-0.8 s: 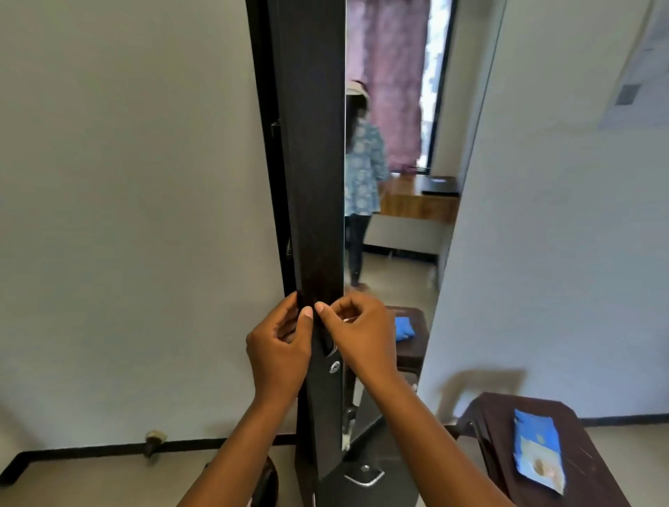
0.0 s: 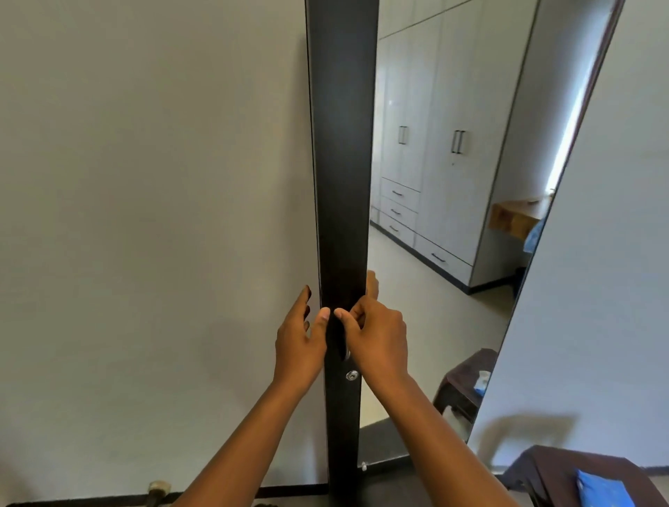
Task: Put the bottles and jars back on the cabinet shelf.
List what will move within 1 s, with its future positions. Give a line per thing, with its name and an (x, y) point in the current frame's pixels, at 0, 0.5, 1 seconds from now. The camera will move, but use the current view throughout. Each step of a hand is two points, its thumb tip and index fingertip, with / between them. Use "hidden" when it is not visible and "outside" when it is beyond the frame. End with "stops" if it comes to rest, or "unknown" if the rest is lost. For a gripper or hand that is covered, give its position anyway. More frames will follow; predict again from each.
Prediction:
left hand: (323, 306)/(305, 283) (323, 289)/(318, 279) (323, 289)/(318, 280)
right hand: (340, 306)/(348, 313) (335, 287)/(342, 294) (333, 287)/(340, 290)

